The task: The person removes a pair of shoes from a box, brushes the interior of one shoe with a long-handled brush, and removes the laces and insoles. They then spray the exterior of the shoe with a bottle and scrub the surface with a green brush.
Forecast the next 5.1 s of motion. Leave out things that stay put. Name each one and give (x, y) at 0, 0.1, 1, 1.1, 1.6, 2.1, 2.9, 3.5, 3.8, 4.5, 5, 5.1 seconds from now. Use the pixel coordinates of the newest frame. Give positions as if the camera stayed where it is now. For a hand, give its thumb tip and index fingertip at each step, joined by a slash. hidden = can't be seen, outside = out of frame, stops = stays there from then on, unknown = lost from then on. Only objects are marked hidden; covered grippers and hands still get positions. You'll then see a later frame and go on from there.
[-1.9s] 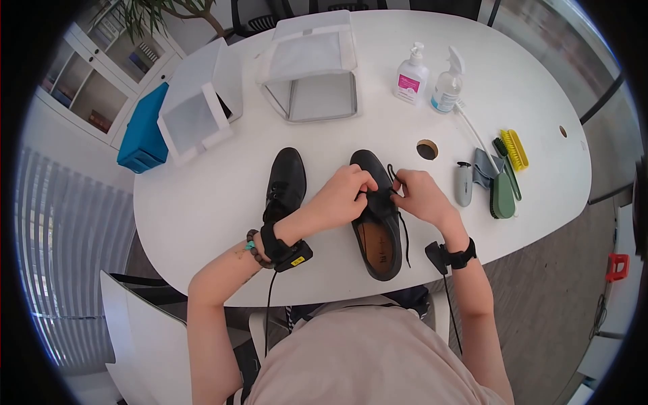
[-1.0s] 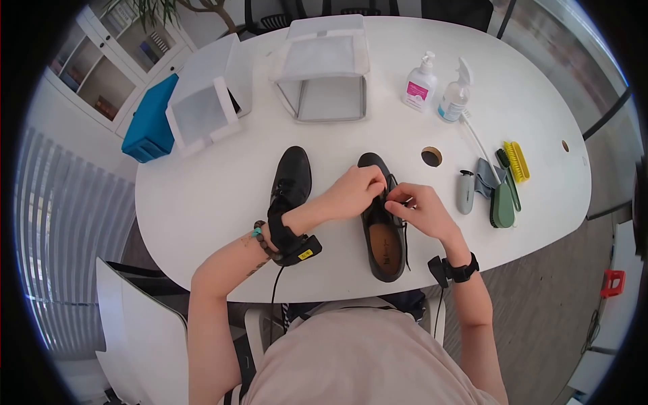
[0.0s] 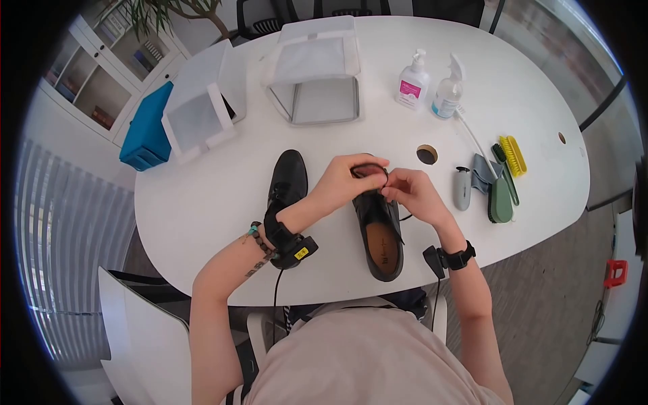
black shoelace: (384, 182) (383, 181) (384, 184) (384, 185) (348, 192) (357, 210) (346, 217) (355, 204) (363, 184) (372, 172) (385, 175) (385, 177)
left hand: (384, 177)/(385, 173) (385, 185)/(384, 182) (383, 196)/(382, 190) (383, 195)/(381, 192) (344, 190)/(333, 200) (365, 222)/(359, 191) (359, 227)/(356, 192) (361, 200)/(353, 196) (368, 174)/(366, 172) (363, 172)/(364, 168) (365, 203)/(361, 190) (363, 202)/(360, 192)
right hand: (384, 191)/(386, 191) (384, 185)/(386, 185) (385, 178)/(387, 178) (386, 178)/(387, 177) (379, 210)/(379, 188) (378, 202)/(373, 193) (371, 197)/(375, 195) (370, 184)/(373, 190) (361, 194)/(365, 194) (363, 189)/(363, 182) (366, 178)/(366, 180) (367, 175)/(367, 179)

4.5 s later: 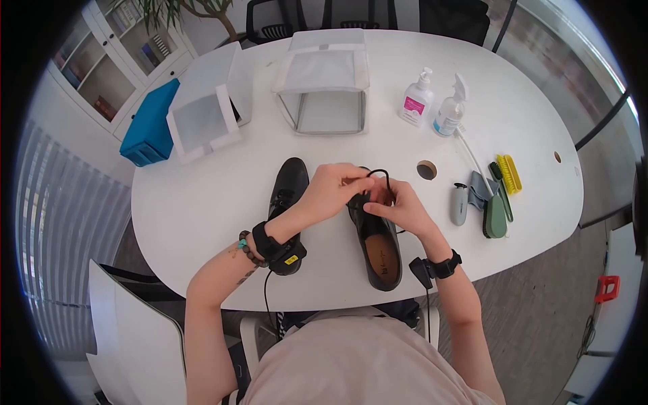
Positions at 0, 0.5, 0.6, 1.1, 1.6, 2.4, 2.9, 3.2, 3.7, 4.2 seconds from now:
black shoelace: (377, 185) (388, 189) (388, 191) (397, 192) (388, 195) (374, 182) (389, 203) (395, 205) (391, 204) (396, 205)
left hand: (368, 184)/(369, 181) (368, 214)/(364, 202) (366, 214)/(363, 204) (371, 212)/(374, 196) (369, 217)/(374, 211) (347, 157)/(348, 167) (358, 175)/(344, 191) (365, 188)/(354, 200) (367, 199)/(357, 204) (370, 199)/(371, 198)
right hand: (367, 201)/(367, 195) (370, 190)/(369, 193) (372, 188)/(370, 192) (380, 180)/(379, 187) (396, 211)/(375, 192) (390, 211)/(389, 205) (398, 203)/(403, 195) (403, 193)/(410, 200) (400, 192)/(409, 198) (400, 202)/(410, 205)

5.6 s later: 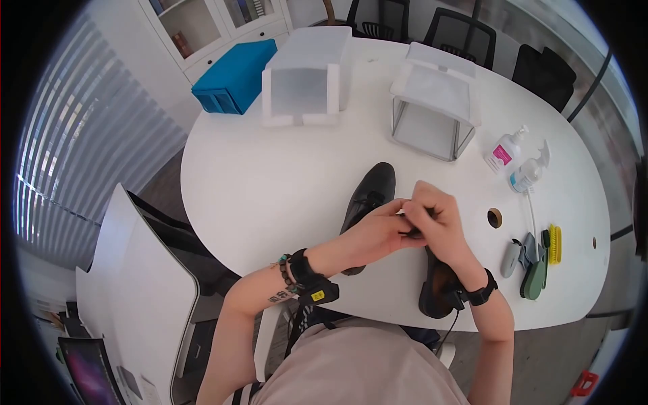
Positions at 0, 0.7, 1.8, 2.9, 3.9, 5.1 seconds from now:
black leather shoe: (438, 268) (438, 268) (462, 242) (467, 235) stops
black leather shoe: (366, 211) (366, 211) (389, 237) (399, 244) stops
black shoelace: (413, 229) (358, 160) stops
black shoelace: (367, 201) (367, 201) (367, 201) (406, 240) (400, 242) (400, 240)
left hand: (413, 224)/(427, 208) (354, 150)/(360, 145) (377, 237)/(382, 214) (394, 237)/(374, 243) (388, 255)/(393, 243) (399, 235)/(397, 230)
right hand: (408, 202)/(413, 218) (404, 217)/(405, 196) (476, 251)/(478, 221) (417, 250)/(422, 241) (419, 251)/(418, 244) (418, 239)/(420, 235)

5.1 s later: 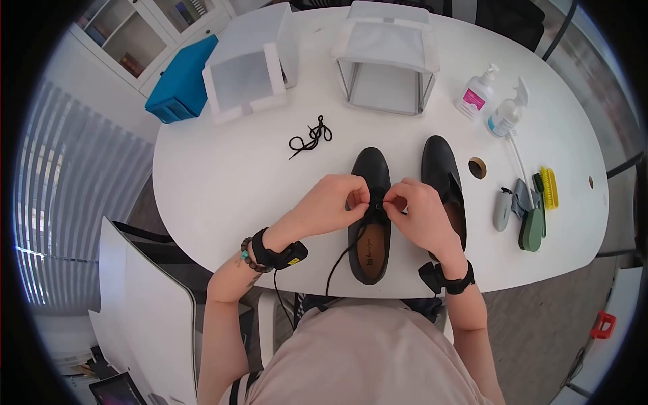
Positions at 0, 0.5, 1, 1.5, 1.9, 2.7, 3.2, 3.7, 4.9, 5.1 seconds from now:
black shoelace: (371, 211) (373, 208) (373, 206) (370, 204) (372, 203) (371, 202) (378, 194) (401, 203) (385, 199) (385, 198)
left hand: (365, 207)/(362, 202) (368, 208)/(364, 206) (371, 200)/(369, 196) (357, 181)/(360, 176) (359, 197)/(350, 190) (363, 203)/(346, 190) (370, 195)/(361, 191) (369, 207)/(374, 201) (374, 213)/(359, 199) (380, 206)/(358, 194)
right hand: (389, 207)/(390, 202) (388, 206)/(384, 200) (386, 205)/(387, 200) (391, 202)/(392, 198) (393, 202)/(394, 198) (392, 204)/(394, 199) (391, 204)/(392, 197) (419, 181)/(421, 175) (385, 218)/(388, 216) (384, 218)/(386, 215)

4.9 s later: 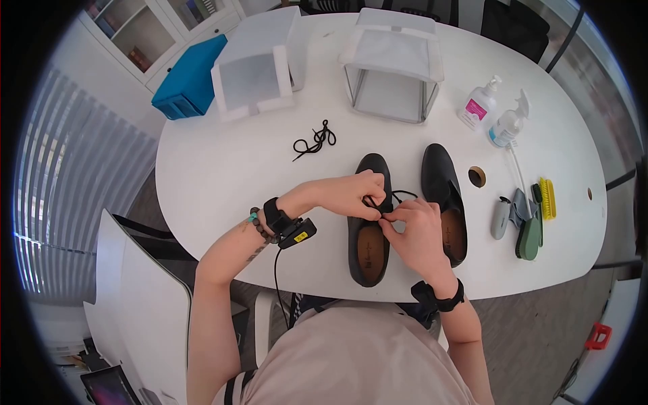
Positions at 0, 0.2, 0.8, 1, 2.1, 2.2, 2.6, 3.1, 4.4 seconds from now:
black shoelace: (386, 204) (386, 203) (391, 193) (390, 191) (382, 193) (367, 191) (347, 211) (378, 204) (361, 204)
left hand: (374, 217)/(360, 203) (381, 211)/(360, 198) (386, 195)/(388, 194) (375, 200)/(377, 192) (374, 183)/(366, 184) (355, 178)/(345, 180) (307, 200)/(295, 181) (361, 214)/(369, 197) (365, 186)/(363, 186)
right hand: (385, 223)/(388, 221) (384, 222)/(386, 219) (386, 223)/(387, 220) (384, 223)/(385, 220) (386, 217)/(387, 204) (389, 216)/(388, 197) (385, 215)/(382, 200) (392, 209)/(392, 199) (390, 212)/(391, 206)

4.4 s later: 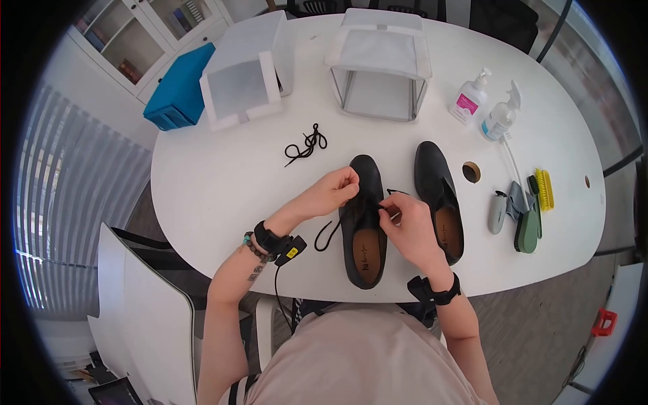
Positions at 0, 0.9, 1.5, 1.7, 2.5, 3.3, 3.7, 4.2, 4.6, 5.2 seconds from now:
left hand: (357, 188)/(355, 188) (352, 187)/(344, 194) (360, 199)/(351, 203) (362, 201)/(356, 203) (353, 197)/(343, 192) (335, 173)/(334, 167) (353, 201)/(343, 191) (336, 188)/(330, 180) (356, 215)/(353, 188) (353, 220)/(347, 216)
right hand: (383, 213)/(384, 207) (383, 212)/(385, 207) (381, 214)/(383, 209) (381, 214)/(382, 209) (383, 214)/(384, 209) (381, 213)/(383, 209) (381, 214)/(382, 209) (383, 213)/(384, 209) (381, 212)/(378, 207) (370, 213)/(368, 207)

